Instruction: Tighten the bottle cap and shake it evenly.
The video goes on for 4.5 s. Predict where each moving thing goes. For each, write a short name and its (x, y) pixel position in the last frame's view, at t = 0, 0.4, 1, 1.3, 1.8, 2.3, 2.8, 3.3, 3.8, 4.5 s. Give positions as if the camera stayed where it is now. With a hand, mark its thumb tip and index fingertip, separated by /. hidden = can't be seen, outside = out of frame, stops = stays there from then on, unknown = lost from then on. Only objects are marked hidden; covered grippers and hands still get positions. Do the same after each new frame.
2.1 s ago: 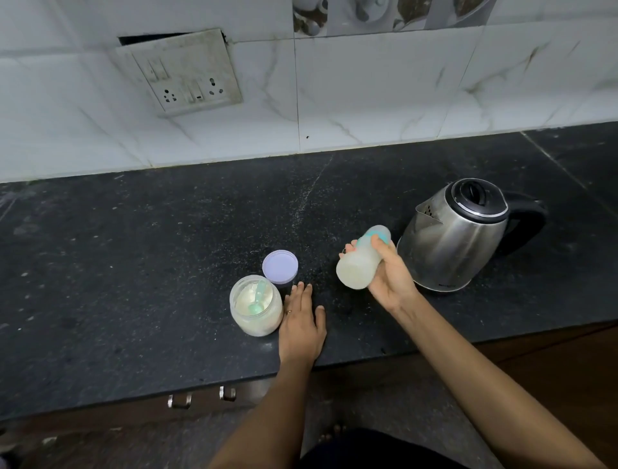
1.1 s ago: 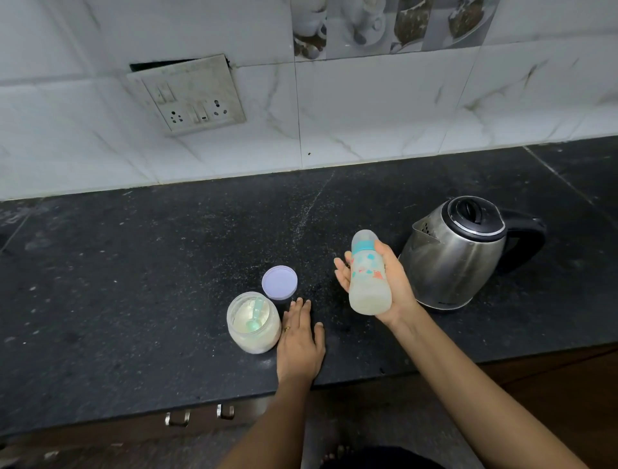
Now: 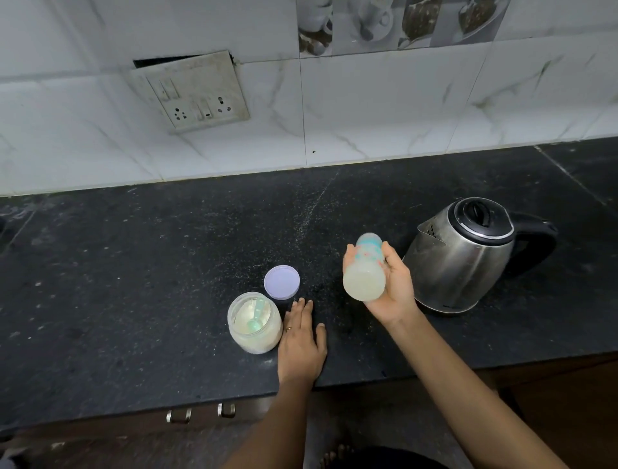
baby bottle with teal collar: (366, 268) (367, 299) (367, 259) (364, 273) (363, 277) (350, 299) (344, 289) (356, 268) (345, 298) (366, 271)
right hand: (379, 242)/(350, 242) (364, 265)/(336, 266) (370, 236)/(365, 220) (367, 242)/(340, 243) (365, 251)/(355, 237) (343, 279)/(339, 238) (343, 270)/(348, 238) (353, 249)/(367, 225) (342, 276)/(342, 242) (366, 250)/(375, 231)

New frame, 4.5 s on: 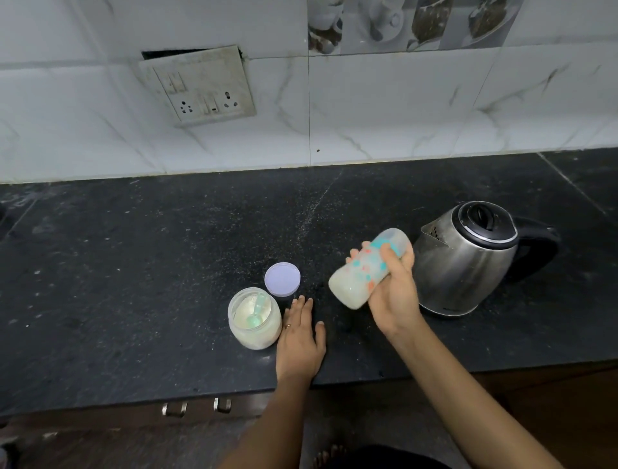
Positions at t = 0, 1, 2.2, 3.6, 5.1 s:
baby bottle with teal collar: (368, 270) (362, 289) (383, 272) (373, 291) (368, 296)
right hand: (369, 249)/(379, 231) (362, 254)/(348, 254) (390, 246)/(358, 247) (374, 262)/(350, 262) (363, 261)/(335, 270)

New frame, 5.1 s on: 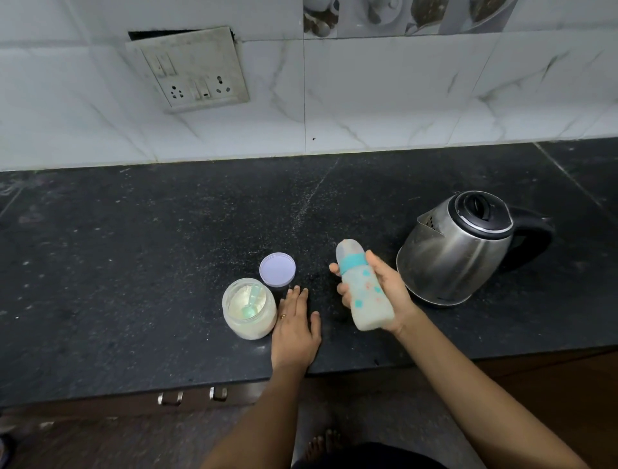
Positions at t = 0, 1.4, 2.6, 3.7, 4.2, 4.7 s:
baby bottle with teal collar: (363, 286) (361, 261) (362, 249) (360, 241) (333, 266) (332, 278)
right hand: (358, 251)/(331, 260) (372, 233)/(343, 232) (373, 224)/(376, 213) (368, 218)/(379, 200) (336, 234)/(341, 205) (336, 248)/(342, 220)

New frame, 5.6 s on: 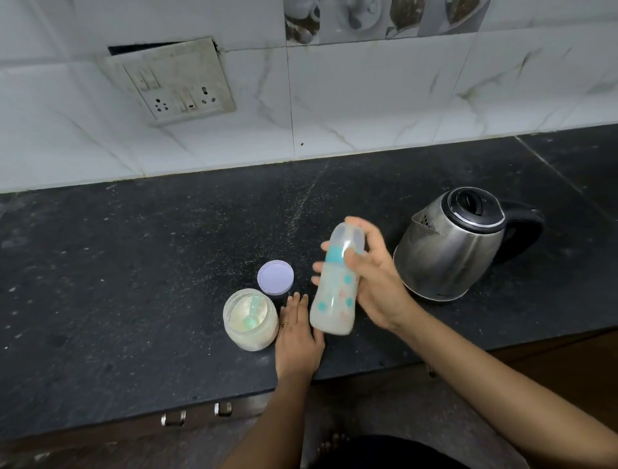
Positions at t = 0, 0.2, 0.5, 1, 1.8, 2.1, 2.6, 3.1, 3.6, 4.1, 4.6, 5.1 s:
baby bottle with teal collar: (339, 280) (359, 253) (360, 254) (346, 271) (354, 268) (355, 264) (358, 262) (350, 279) (352, 299) (353, 298) (357, 285) (350, 270)
right hand: (343, 248)/(347, 223) (370, 228)/(378, 215) (370, 229)/(377, 216) (347, 240)/(347, 220) (349, 229)/(322, 233) (342, 227)/(326, 237) (350, 244)/(332, 256) (342, 246)/(323, 253) (342, 278)/(330, 248) (351, 280)/(335, 248) (355, 267)/(341, 243) (359, 257)/(338, 237)

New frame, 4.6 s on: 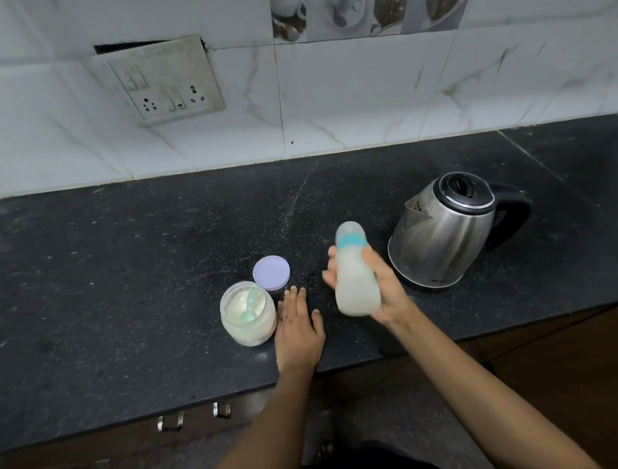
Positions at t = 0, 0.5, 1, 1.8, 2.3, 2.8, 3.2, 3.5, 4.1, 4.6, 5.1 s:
baby bottle with teal collar: (354, 271) (347, 256) (349, 252) (349, 268) (356, 282) (352, 251) (361, 265) (352, 262) (351, 273) (347, 267) (358, 266)
right hand: (353, 250)/(336, 232) (356, 239)/(333, 226) (357, 242)/(338, 223) (350, 247)/(331, 247) (348, 261)/(332, 256) (362, 226)/(345, 233) (357, 233)/(347, 246) (356, 250)/(345, 246) (357, 246)/(340, 244) (357, 251)/(336, 234) (360, 247)/(337, 238)

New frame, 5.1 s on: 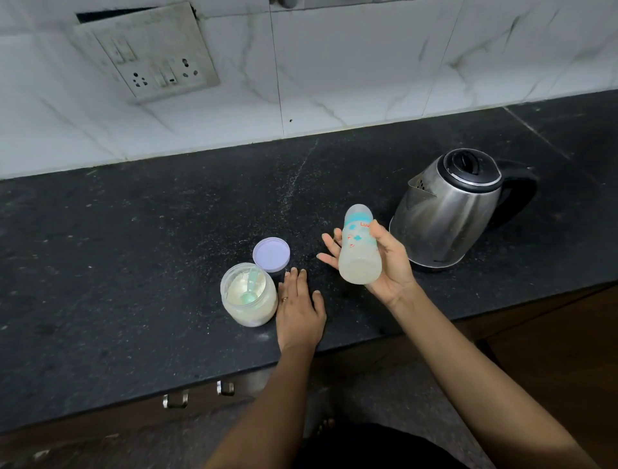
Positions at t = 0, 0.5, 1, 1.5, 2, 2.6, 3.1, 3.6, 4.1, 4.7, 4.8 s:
baby bottle with teal collar: (359, 246) (368, 248) (361, 250) (368, 259) (364, 269) (360, 271) (358, 275) (352, 264) (356, 244) (351, 251) (352, 250)
right hand: (363, 226)/(338, 218) (367, 233)/(346, 214) (360, 239)/(352, 207) (365, 247)/(353, 217) (362, 257)/(345, 227) (359, 265)/(351, 223) (357, 269)/(347, 225) (356, 261)/(348, 227) (348, 233)/(352, 201) (353, 264)/(345, 227) (353, 268)/(347, 224)

